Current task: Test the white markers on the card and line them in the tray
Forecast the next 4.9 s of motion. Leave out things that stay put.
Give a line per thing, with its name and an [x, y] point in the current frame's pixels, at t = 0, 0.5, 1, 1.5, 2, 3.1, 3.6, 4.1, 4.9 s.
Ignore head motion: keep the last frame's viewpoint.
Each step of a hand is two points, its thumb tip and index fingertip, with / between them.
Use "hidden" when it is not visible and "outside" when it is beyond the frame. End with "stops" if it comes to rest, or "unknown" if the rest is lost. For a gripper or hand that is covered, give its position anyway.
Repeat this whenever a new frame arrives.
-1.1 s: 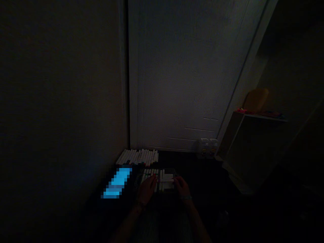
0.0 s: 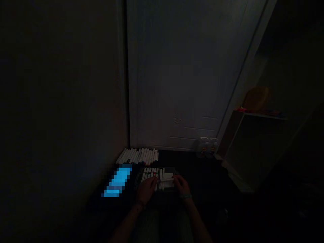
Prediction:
left hand: [157, 179]/[158, 179] [157, 179]/[158, 179] [157, 179]/[158, 177] [156, 178]/[158, 175] [157, 179]/[158, 177] [157, 179]/[159, 176] [157, 179]/[158, 175] [156, 177]/[157, 175] [165, 170]/[163, 161]
right hand: [176, 178]/[173, 177] [176, 178]/[174, 177] [176, 178]/[173, 177] [176, 178]/[174, 176] [176, 178]/[174, 178] [177, 178]/[174, 178] [177, 178]/[174, 177] [174, 180]/[173, 178] [168, 185]/[168, 184]

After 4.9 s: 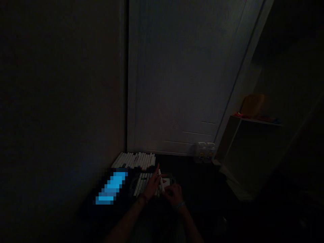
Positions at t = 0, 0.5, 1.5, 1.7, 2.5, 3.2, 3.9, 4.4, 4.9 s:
left hand: [162, 175]/[160, 166] [164, 177]/[164, 169] [164, 177]/[163, 170] [164, 176]/[163, 169] [163, 176]/[163, 169] [167, 180]/[168, 176] [169, 187]/[170, 184] [168, 183]/[170, 178] [166, 180]/[163, 168]

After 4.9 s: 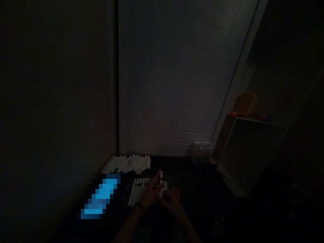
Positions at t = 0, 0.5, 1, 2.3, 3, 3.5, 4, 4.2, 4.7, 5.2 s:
white marker: [161, 184] [160, 186] [160, 185] [161, 186] [160, 185] [160, 183] [160, 184] [161, 184] [164, 180] [168, 179]
left hand: [163, 184]/[160, 171] [164, 184]/[166, 178] [160, 182]/[163, 176] [163, 187]/[164, 180] [159, 182]/[162, 175] [158, 179]/[156, 170] [158, 180]/[156, 171] [158, 179]/[156, 172] [157, 179]/[158, 173] [157, 180]/[159, 175]
right hand: [161, 198]/[162, 197] [159, 200]/[162, 199] [161, 197]/[164, 186] [165, 194]/[165, 183] [162, 198]/[160, 193] [165, 194]/[161, 192] [163, 197]/[161, 193] [163, 196]/[161, 193] [166, 192]/[165, 188] [170, 190]/[168, 186]

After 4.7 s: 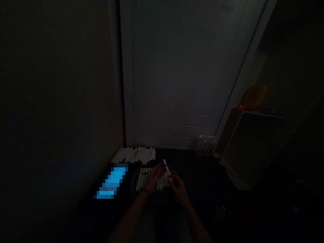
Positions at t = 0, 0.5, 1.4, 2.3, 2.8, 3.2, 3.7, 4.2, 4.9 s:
white marker: [168, 170] [171, 170] [163, 176] [162, 171] [163, 167] [163, 167] [169, 169] [164, 178] [163, 177]
left hand: [161, 169]/[162, 164] [162, 170]/[163, 166] [166, 173]/[164, 164] [166, 174]/[168, 169] [164, 174]/[167, 170] [165, 174]/[167, 168] [163, 193]/[164, 177] [163, 196]/[165, 182] [154, 195]/[155, 179]
right hand: [170, 181]/[169, 177] [173, 179]/[172, 176] [166, 191]/[165, 185] [166, 192]/[164, 189] [165, 193]/[162, 188] [166, 190]/[164, 185] [171, 184]/[169, 181] [168, 185]/[166, 183] [168, 185]/[166, 183]

